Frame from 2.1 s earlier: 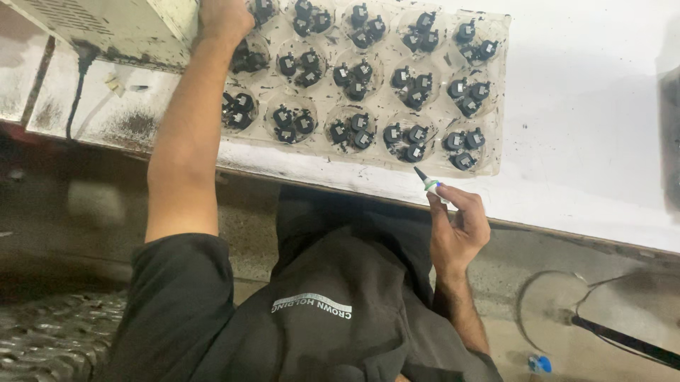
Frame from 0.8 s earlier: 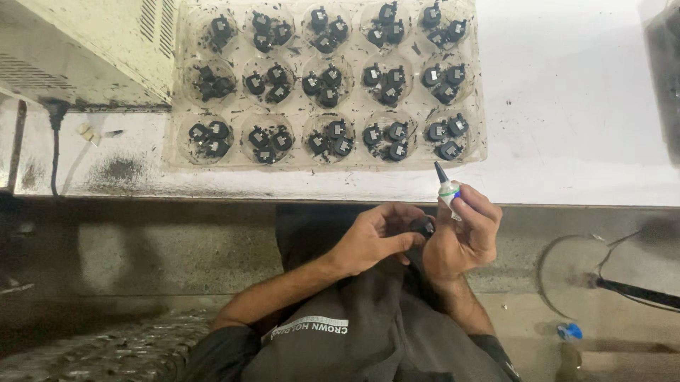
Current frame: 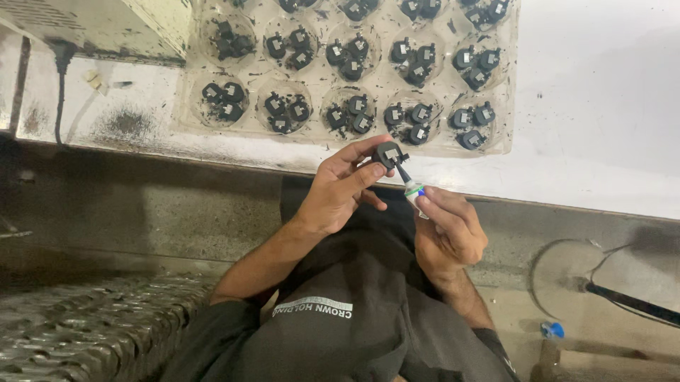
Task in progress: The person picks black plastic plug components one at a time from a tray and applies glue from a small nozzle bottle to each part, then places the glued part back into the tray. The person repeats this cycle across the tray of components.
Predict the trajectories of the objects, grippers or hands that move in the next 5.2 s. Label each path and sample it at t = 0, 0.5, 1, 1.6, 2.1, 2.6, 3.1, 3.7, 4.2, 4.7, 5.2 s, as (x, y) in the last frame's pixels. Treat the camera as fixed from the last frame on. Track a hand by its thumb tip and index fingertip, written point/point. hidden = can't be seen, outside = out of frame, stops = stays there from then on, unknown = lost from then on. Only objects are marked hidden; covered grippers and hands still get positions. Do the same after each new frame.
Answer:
small glue bottle with black nozzle: (413, 191) (414, 190) (414, 190) (414, 191) (417, 193) (416, 194) (421, 193) stops
black plastic plug component: (388, 155) (389, 156) (390, 156) (390, 157) (391, 157) (392, 158) (398, 166) (399, 171) stops
left hand: (377, 169)/(386, 139) (378, 170)/(387, 141) (379, 171)/(388, 143) (379, 171)/(387, 144) (380, 172)/(388, 143) (381, 173)/(389, 144) (384, 173)/(394, 155) (385, 175)/(388, 171) stops
right hand: (415, 199)/(423, 198) (415, 197)/(424, 196) (416, 197)/(425, 198) (416, 198)/(424, 197) (419, 202)/(427, 201) (418, 201)/(426, 202) (421, 200)/(429, 201) (427, 198)/(439, 201) (423, 197)/(433, 199) stops

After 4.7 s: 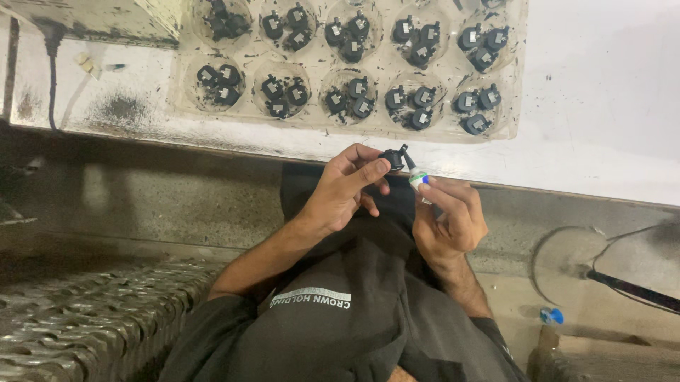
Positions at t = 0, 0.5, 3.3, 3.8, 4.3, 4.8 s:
small glue bottle with black nozzle: (419, 179) (417, 180) (449, 184) (455, 200) (470, 201) (455, 188)
black plastic plug component: (392, 159) (391, 160) hidden outside stops
left hand: (379, 164)/(382, 159) (379, 165)/(381, 159) outside outside outside (370, 156)/(375, 133)
right hand: (419, 184)/(426, 186) (417, 187)/(426, 187) (446, 192)/(458, 191) (456, 211)/(465, 206) (467, 213)/(483, 203) (450, 202)/(465, 192)

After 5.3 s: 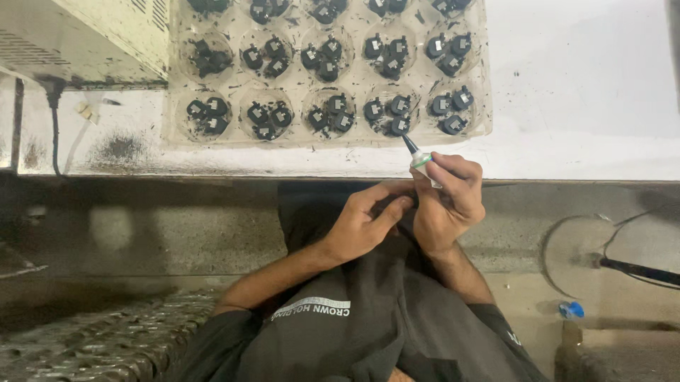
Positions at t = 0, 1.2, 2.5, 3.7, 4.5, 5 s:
small glue bottle with black nozzle: (421, 160) (395, 183) (397, 188) (430, 177) (404, 184) (403, 184)
black plastic plug component: hidden (368, 154) (369, 157) (368, 166) (376, 172) (376, 173)
left hand: (403, 205)/(411, 185) (358, 170)/(360, 140) (359, 173)/(361, 145) (356, 170)/(362, 165) (365, 179)/(367, 170) (366, 179)/(368, 169)
right hand: (418, 172)/(429, 166) (395, 192)/(403, 185) (397, 196)/(404, 194) (430, 187)/(439, 182) (404, 191)/(412, 191) (404, 191)/(411, 191)

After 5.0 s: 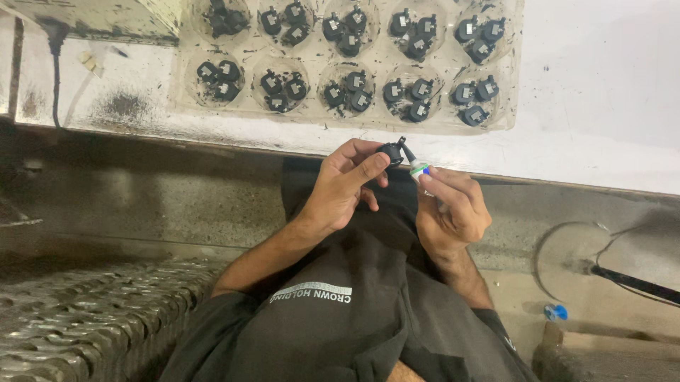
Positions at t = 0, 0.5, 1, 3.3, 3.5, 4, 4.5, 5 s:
small glue bottle with black nozzle: (419, 170) (417, 170) (415, 171) (431, 135) (425, 131) (472, 141) (422, 167) (423, 178)
black plastic plug component: (390, 155) (389, 154) (386, 153) hidden outside stops
black plastic plug component: (235, 21) (235, 21) (235, 21) (235, 21) (235, 21) (205, 13) (375, 163) (397, 179)
left hand: (379, 160)/(381, 150) (378, 160)/(381, 150) (377, 159)/(379, 150) outside (226, 19)/(224, 12) (218, 8)/outside (360, 165)/(375, 149) (387, 192)/(387, 165)
right hand: (418, 177)/(426, 177) (416, 176)/(425, 177) (415, 177)/(424, 177) (435, 146)/(434, 133) (431, 144)/(432, 131) (474, 151)/(486, 137) (419, 172)/(433, 163) (423, 181)/(435, 175)

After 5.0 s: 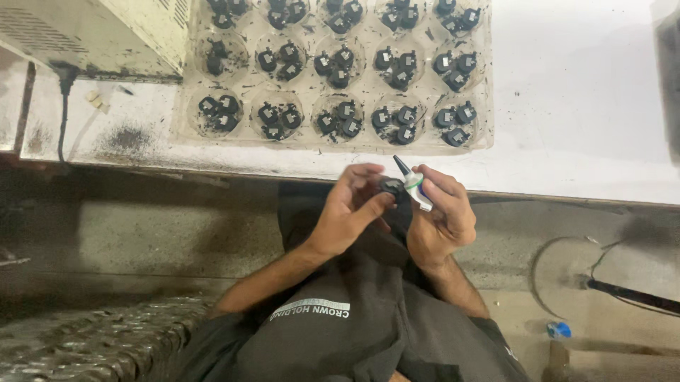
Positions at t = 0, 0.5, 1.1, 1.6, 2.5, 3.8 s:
small glue bottle with black nozzle: (414, 185) (418, 179) (417, 184) (401, 178) (396, 183) (412, 174)
black plastic plug component: (391, 189) (358, 165) (366, 155) (373, 150) (371, 152) (370, 161)
left hand: (382, 201)/(381, 176) (355, 171)/(358, 151) (362, 167)/(364, 140) (365, 163)/(367, 134) (362, 167)/(364, 138) (360, 167)/(362, 155)
right hand: (415, 188)/(425, 180) (420, 189)/(430, 175) (423, 191)/(430, 177) (408, 184)/(412, 178) (405, 188)/(405, 184) (408, 182)/(418, 176)

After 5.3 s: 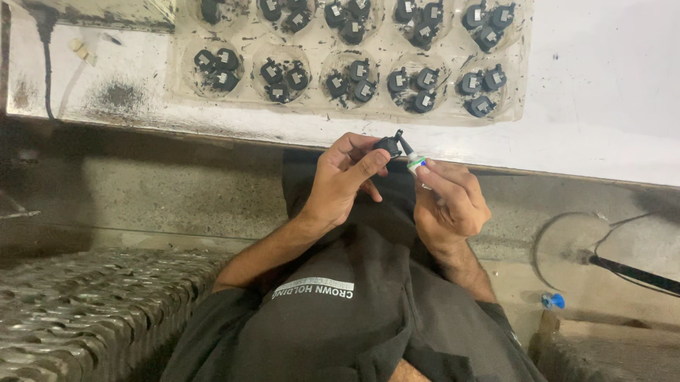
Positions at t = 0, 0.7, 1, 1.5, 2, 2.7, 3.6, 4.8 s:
small glue bottle with black nozzle: (415, 162) (414, 166) (412, 166) (411, 167) (400, 160) (408, 164) (441, 159) (429, 163)
black plastic plug component: (387, 147) (386, 150) (385, 150) (383, 150) (356, 124) (221, 17) (232, 15) (232, 15)
left hand: (378, 158)/(378, 144) (378, 159)/(377, 148) (377, 158)/(376, 149) (374, 156)/(376, 146) (344, 124)/(348, 120) (231, 14)/(223, 5) outside (365, 143)/(369, 115)
right hand: (415, 168)/(425, 170) (414, 173)/(423, 173) (414, 173)/(422, 174) (412, 174)/(420, 174) (404, 167)/(409, 162) (410, 170)/(416, 165) (439, 169)/(451, 164) (426, 172)/(437, 172)

